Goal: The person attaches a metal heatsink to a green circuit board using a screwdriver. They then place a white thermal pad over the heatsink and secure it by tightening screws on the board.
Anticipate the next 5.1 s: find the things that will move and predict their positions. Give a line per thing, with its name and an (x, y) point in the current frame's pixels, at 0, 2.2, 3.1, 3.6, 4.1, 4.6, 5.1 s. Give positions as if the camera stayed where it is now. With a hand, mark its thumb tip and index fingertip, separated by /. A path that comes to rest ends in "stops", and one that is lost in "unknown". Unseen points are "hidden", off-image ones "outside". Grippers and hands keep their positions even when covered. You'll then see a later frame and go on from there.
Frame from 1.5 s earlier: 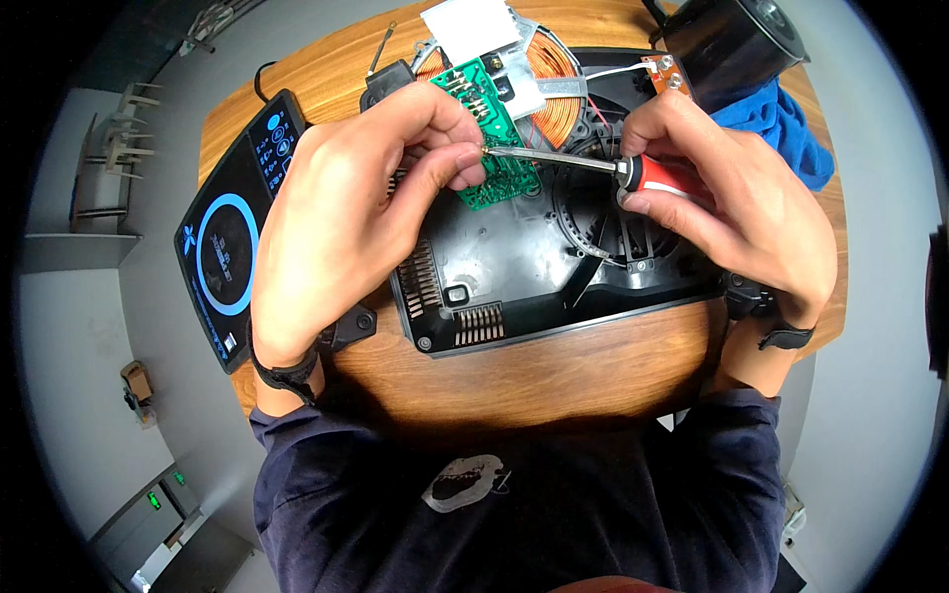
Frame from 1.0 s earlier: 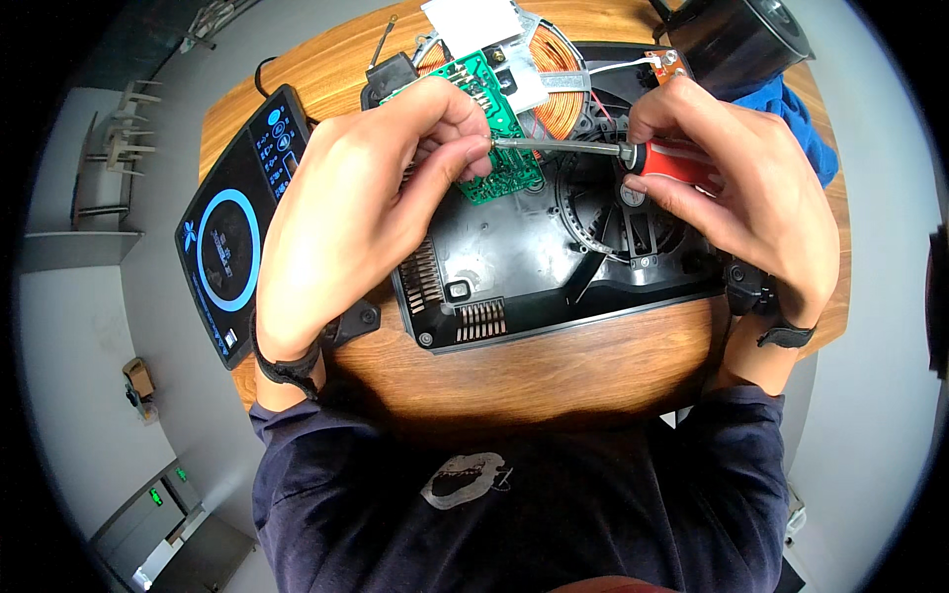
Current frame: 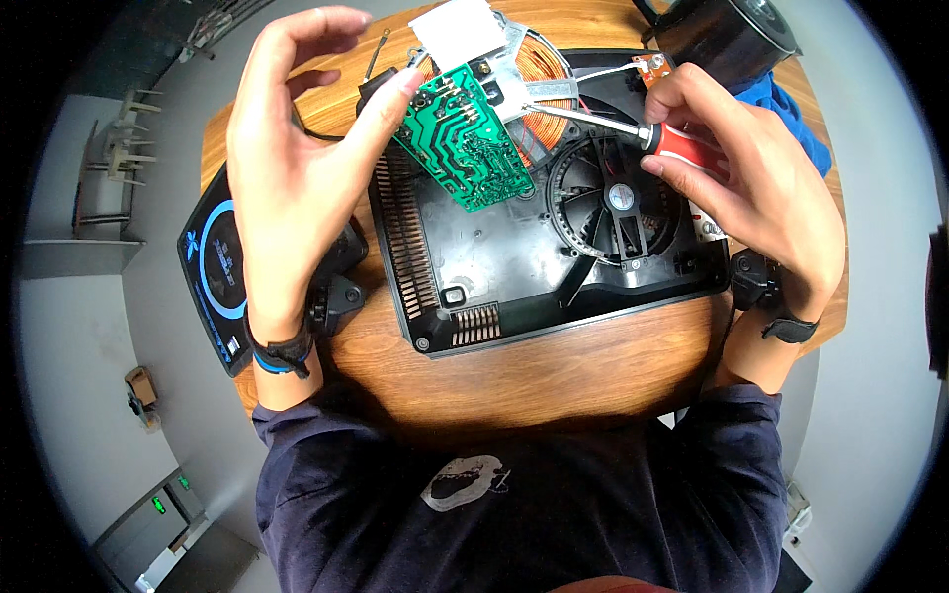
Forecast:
stars-and-stripes screwdriver: (661, 139) (606, 173) (565, 172) (569, 173) (565, 173) (557, 182) (558, 157)
left hand: (406, 82)/(369, 20) (495, 110)/(490, 44) (489, 103)/(485, 42) (491, 108)/(489, 39) (493, 111)/(492, 36) (491, 106)/(486, 36) (492, 100)/(487, 46)
right hand: (659, 166)/(665, 119) (639, 217)/(621, 156) (619, 249)/(571, 189) (609, 251)/(568, 195) (617, 256)/(573, 196) (598, 271)/(558, 228) (615, 253)/(618, 203)

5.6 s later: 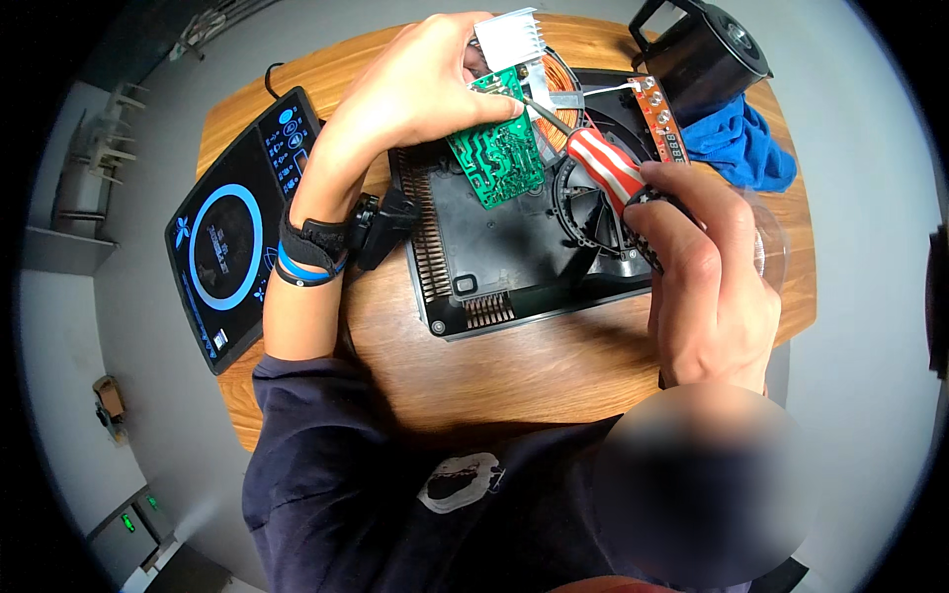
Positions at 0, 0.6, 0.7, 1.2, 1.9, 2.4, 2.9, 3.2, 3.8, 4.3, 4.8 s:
left hand: (520, 100)/(517, 56) (511, 105)/(507, 54) (512, 106)/(507, 54) (510, 106)/(507, 50) (506, 110)/(506, 40) (507, 110)/(509, 43) (499, 106)/(500, 44) (501, 110)/(506, 46) (503, 104)/(500, 53) stops
right hand: (626, 238)/(658, 186) (628, 243)/(667, 186) (628, 240)/(661, 183) (630, 228)/(661, 180) (623, 236)/(655, 178) (631, 220)/(660, 183) (626, 222)/(684, 176) (641, 216)/(685, 179) (634, 241)/(632, 209) (640, 236)/(650, 202) (611, 236)/(655, 189)

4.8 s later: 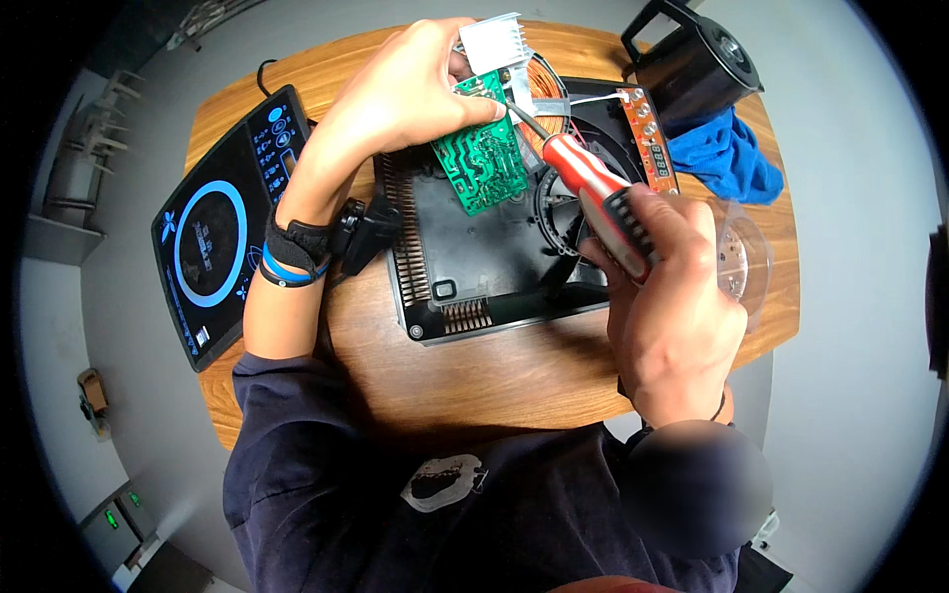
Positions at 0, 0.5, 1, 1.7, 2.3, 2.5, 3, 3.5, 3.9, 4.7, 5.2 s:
stars-and-stripes screwdriver: (569, 159) (578, 159) (578, 159) (585, 166) (573, 167) (576, 160) (575, 153) (587, 165) (627, 158) (704, 197) (679, 195)
left hand: (494, 107)/(492, 60) (492, 109)/(491, 58) (487, 111)/(493, 49) (486, 109)/(487, 53) (489, 109)/(486, 56) (490, 110)/(487, 57) (485, 109)/(483, 52) (491, 114)/(492, 54) (498, 115)/(496, 52) (472, 118)/(481, 38) (478, 139)/(493, 68)
right hand: (591, 247)/(635, 201) (600, 241)/(662, 197) (613, 240)/(665, 203) (610, 227)/(654, 188) (582, 254)/(635, 204) (596, 240)/(622, 222) (613, 234)/(651, 198) (620, 220)/(656, 190) (674, 218)/(696, 182) (719, 244)/(711, 213) (695, 260)/(683, 216)

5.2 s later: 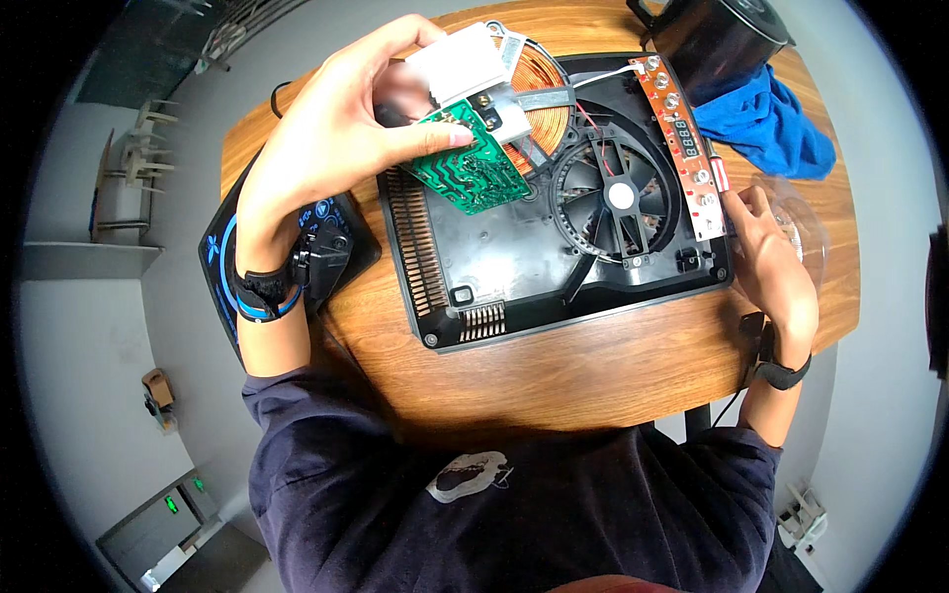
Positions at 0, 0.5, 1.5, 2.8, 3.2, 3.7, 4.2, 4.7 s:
green circuit board with heatsink: (464, 156) (456, 166) (491, 262) (438, 157) (442, 156) stops
left hand: (460, 146)/(463, 67) (437, 165)/(445, 73) (465, 328)/(500, 299) (390, 174)/(385, 136) (402, 179)/(403, 142) (403, 182)/(408, 149) stops
right hand: (740, 248)/(723, 198) (727, 202)/(723, 166) (598, 283)/(581, 266) (787, 283)/(792, 256) (786, 281)/(792, 262) (781, 270)/(785, 259) (790, 260)/(792, 253) (787, 265)/(786, 251)

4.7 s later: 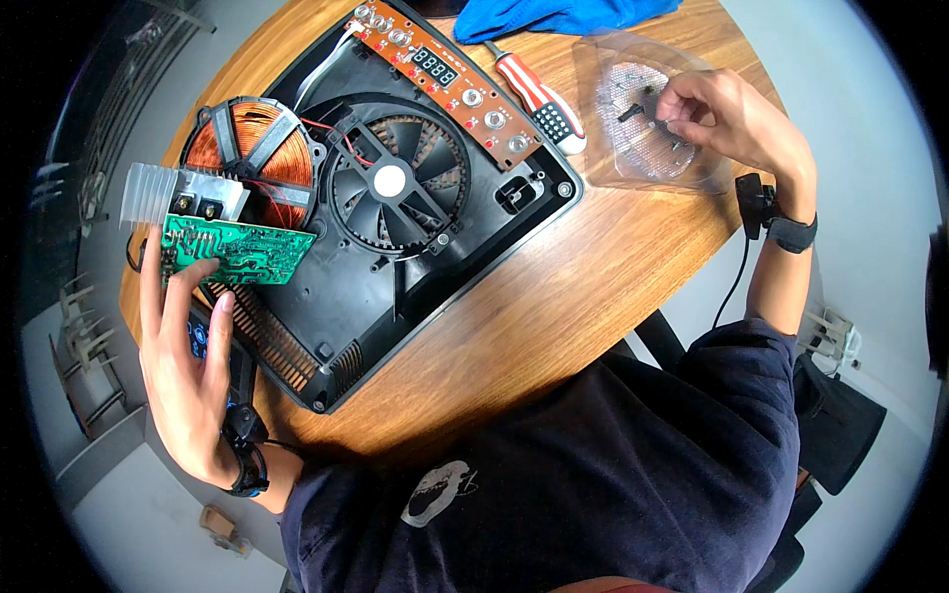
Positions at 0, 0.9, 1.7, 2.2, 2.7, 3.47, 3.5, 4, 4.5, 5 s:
green circuit board with heatsink: (231, 249) (231, 249) (233, 250) (233, 250) (234, 247) (214, 259) (220, 254) (217, 284) (251, 322) (291, 320)
left hand: (213, 298)/(202, 267) (213, 299)/(202, 265) (215, 304)/(204, 272) (217, 299)/(205, 269) (218, 296)/(205, 265) (216, 268)/(160, 210) (228, 270)/(171, 205) (218, 285)/(182, 256) (251, 342)/(219, 318) (283, 379)/(286, 366)
right hand: (676, 124)/(668, 109) (688, 162)/(681, 141) (684, 148)/(679, 133) (674, 118)/(665, 105) (674, 123)/(665, 106) (659, 127)/(684, 117) (655, 132)/(681, 121) (424, 166)/(414, 140) (303, 126)/(289, 106) (340, 57)/(307, 50)

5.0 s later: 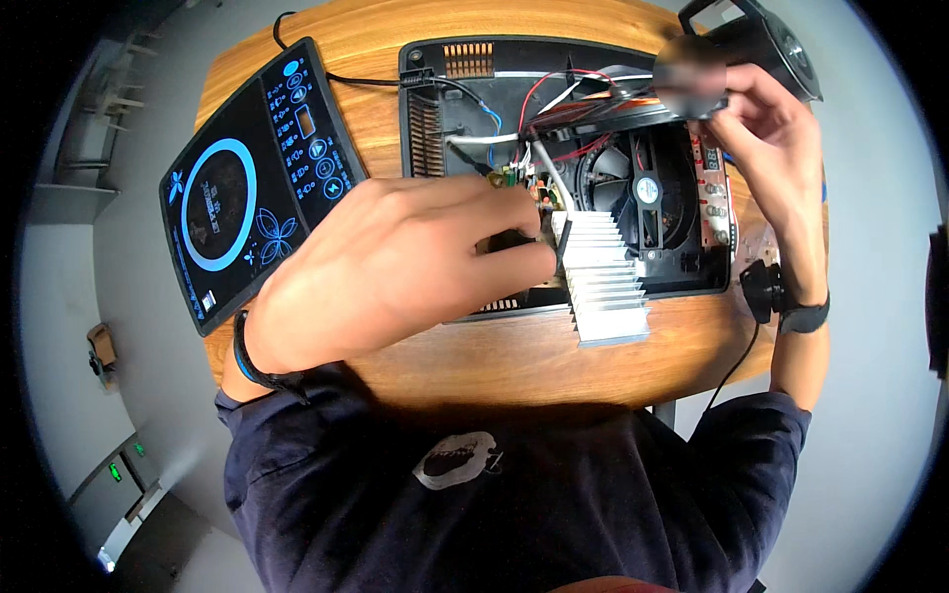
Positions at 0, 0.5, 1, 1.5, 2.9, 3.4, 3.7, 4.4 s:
green circuit board with heatsink: (534, 219) (528, 244) (521, 246) (518, 248) (522, 249) (545, 231) stops
round copper induction coil: (630, 108) (658, 177) (656, 193) (657, 193) (659, 186) (658, 175) stops
black power cord with blue wire: (430, 80) (430, 80) (430, 80) (430, 80) (430, 80) (430, 80) (454, 71) (478, 94)
left hand: (472, 260)/(519, 252) (485, 310)/(507, 278) (455, 334)/(471, 274) (464, 204)/(490, 157) (503, 212)/(509, 171) (500, 191)/(515, 147) (461, 157)/(487, 116) (460, 99)/(491, 65)
right hand: (706, 109)/(692, 81) (724, 211)/(737, 183) (718, 245)/(730, 216) (726, 242)/(735, 211) (731, 228)/(744, 194) (729, 225)/(740, 189) (730, 236)/(735, 202) (730, 220)/(736, 193)

